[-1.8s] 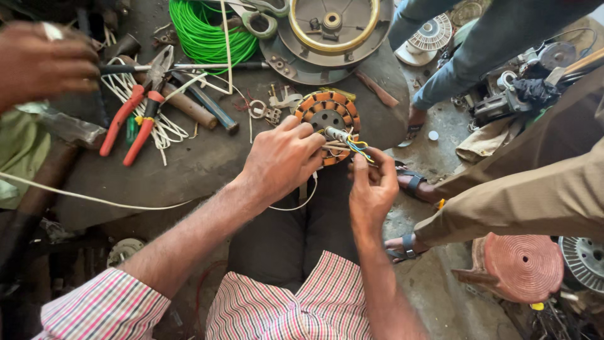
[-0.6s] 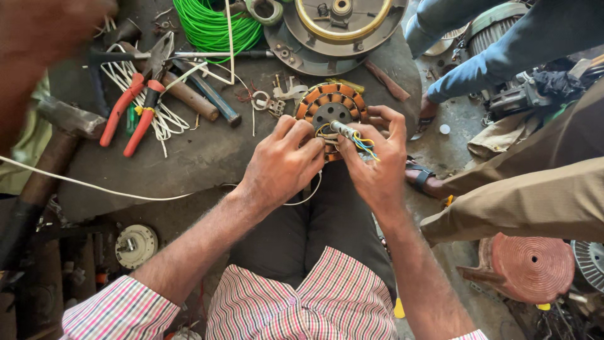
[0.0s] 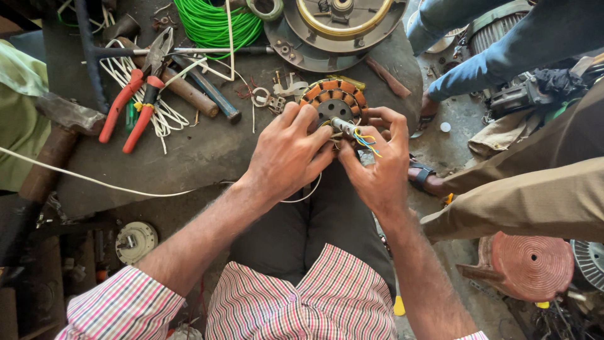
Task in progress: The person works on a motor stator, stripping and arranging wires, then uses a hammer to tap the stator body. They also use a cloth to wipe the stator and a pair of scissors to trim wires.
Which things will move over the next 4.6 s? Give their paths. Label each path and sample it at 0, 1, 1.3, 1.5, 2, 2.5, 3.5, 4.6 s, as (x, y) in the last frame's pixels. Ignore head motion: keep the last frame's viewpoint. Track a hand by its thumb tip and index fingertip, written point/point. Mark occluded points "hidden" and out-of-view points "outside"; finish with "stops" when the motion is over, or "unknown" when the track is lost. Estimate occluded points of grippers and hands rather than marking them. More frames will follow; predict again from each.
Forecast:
left hand: (331, 149)/(327, 134) (327, 150)/(332, 138) (336, 153)/(337, 142) (333, 151)/(338, 139) (327, 158)/(331, 144) (327, 158)/(329, 143) (332, 157)/(336, 143) (338, 153)/(337, 151)
right hand: (343, 145)/(349, 129) (352, 142)/(364, 125) (350, 138)/(357, 131) (354, 144)/(356, 137) (350, 141)/(349, 129) (340, 131)/(345, 129) (347, 146)/(352, 130) (330, 176)/(338, 158)

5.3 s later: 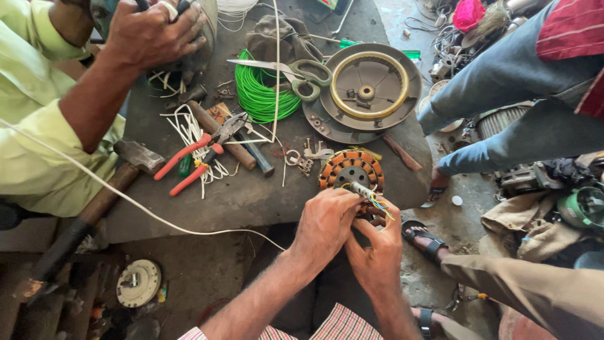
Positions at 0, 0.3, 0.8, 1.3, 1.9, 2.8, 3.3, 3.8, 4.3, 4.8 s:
left hand: (354, 208)/(361, 199) (354, 207)/(358, 201) (354, 211)/(354, 202) (350, 207)/(345, 204) (351, 191)/(345, 184) (359, 212)/(347, 208) (352, 207)/(344, 209) (351, 198)/(342, 200) (357, 203)/(352, 202) (362, 206)/(360, 202)
right hand: (344, 231)/(350, 215) (360, 216)/(367, 205) (363, 202)/(369, 192) (371, 198)/(375, 194) (361, 209)/(365, 203) (364, 204)/(370, 191) (362, 202)/(367, 191) (369, 195)/(376, 193) (370, 197)/(375, 190) (366, 198)/(370, 191)

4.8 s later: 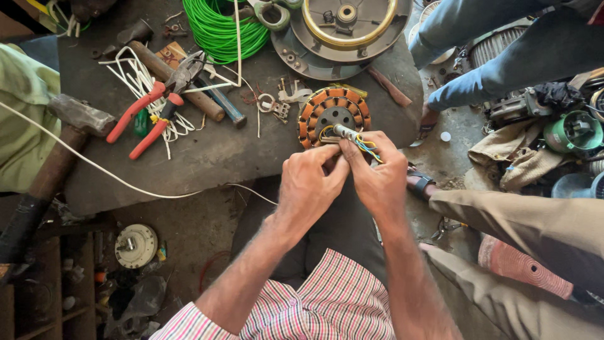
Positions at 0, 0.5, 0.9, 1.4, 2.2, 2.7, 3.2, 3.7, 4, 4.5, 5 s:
left hand: (344, 155)/(341, 150) (351, 151)/(333, 138) (344, 145)/(340, 140) (336, 143)/(330, 144) (347, 163)/(333, 153) (340, 155)/(337, 162) (337, 143)/(332, 145) (326, 155)/(322, 138) (326, 166)/(330, 147) (325, 162)/(328, 146) (329, 165)/(338, 149)
right hand: (348, 145)/(352, 137) (338, 161)/(348, 142) (351, 150)/(355, 141) (357, 145)/(363, 141) (364, 154)/(368, 137) (350, 144)/(356, 133) (350, 158)/(355, 150) (354, 162)/(363, 148) (338, 170)/(337, 149) (343, 162)/(331, 144) (350, 170)/(352, 153)

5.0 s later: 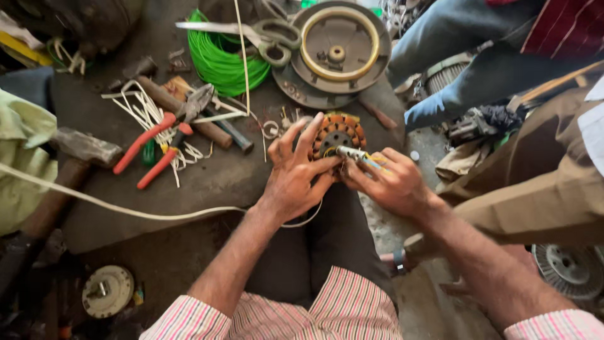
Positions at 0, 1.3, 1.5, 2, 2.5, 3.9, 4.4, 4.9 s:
copper-wound motor stator with shaft and wires: (335, 146) (332, 136) (330, 134) (331, 136) (339, 133) (342, 145) stops
left hand: (331, 177)/(337, 163) (329, 166)/(338, 151) (329, 165)/(338, 151) (327, 167)/(336, 152) (335, 168)/(343, 153) (274, 175)/(272, 157) (246, 152)/(236, 129) (280, 96)/(274, 66)
right hand: (349, 181)/(351, 165) (350, 159)/(355, 156) (344, 165)/(350, 143) (340, 167)/(345, 155) (353, 150)/(350, 157) (352, 235)/(346, 228) (343, 237)/(339, 227) (346, 241)/(346, 233)

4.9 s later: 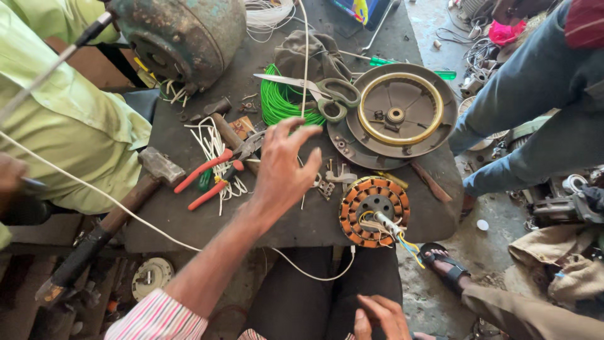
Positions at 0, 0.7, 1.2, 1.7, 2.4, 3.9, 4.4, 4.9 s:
green-handled scissors: (313, 88) (302, 128) (348, 313) outside (394, 307) (397, 270) (393, 255) (394, 246)
left hand: (318, 152)/(318, 126) (332, 160)/(310, 117) outside/(289, 333) outside (387, 255)/(386, 245) (387, 244)/(375, 184) stops
right hand: (361, 309)/(363, 299) (359, 304)/(361, 293) outside/(334, 300) outside/(384, 330) (351, 322)/(354, 324) (372, 291)/(402, 295) (371, 276)/(396, 278) (377, 270)/(398, 267)

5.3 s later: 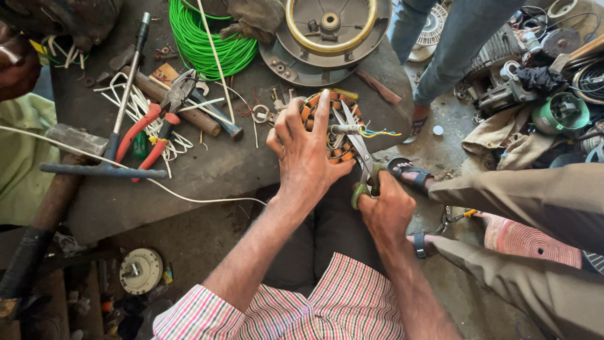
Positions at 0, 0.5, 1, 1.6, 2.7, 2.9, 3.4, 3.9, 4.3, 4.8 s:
green-handled scissors: (366, 161) (382, 156) (416, 169) (405, 171) (408, 178) (409, 177) (404, 163) (407, 96) stops
left hand: (348, 163)/(325, 94) (348, 166)/(325, 96) (337, 168)/(338, 95) (338, 143)/(335, 91) (340, 144)/(335, 144) (339, 145)/(332, 146) (337, 154)/(333, 144) (342, 134)/(344, 117) (330, 142)/(342, 123) (330, 137)/(338, 111)
right hand: (358, 185)/(377, 184) (370, 176)/(385, 179) (387, 183)/(399, 181) (380, 187)/(392, 185) (381, 195)/(392, 192) (381, 195)/(392, 193) (385, 186)/(398, 184) (420, 122)/(422, 102) (387, 140)/(393, 117) (344, 157)/(352, 126)

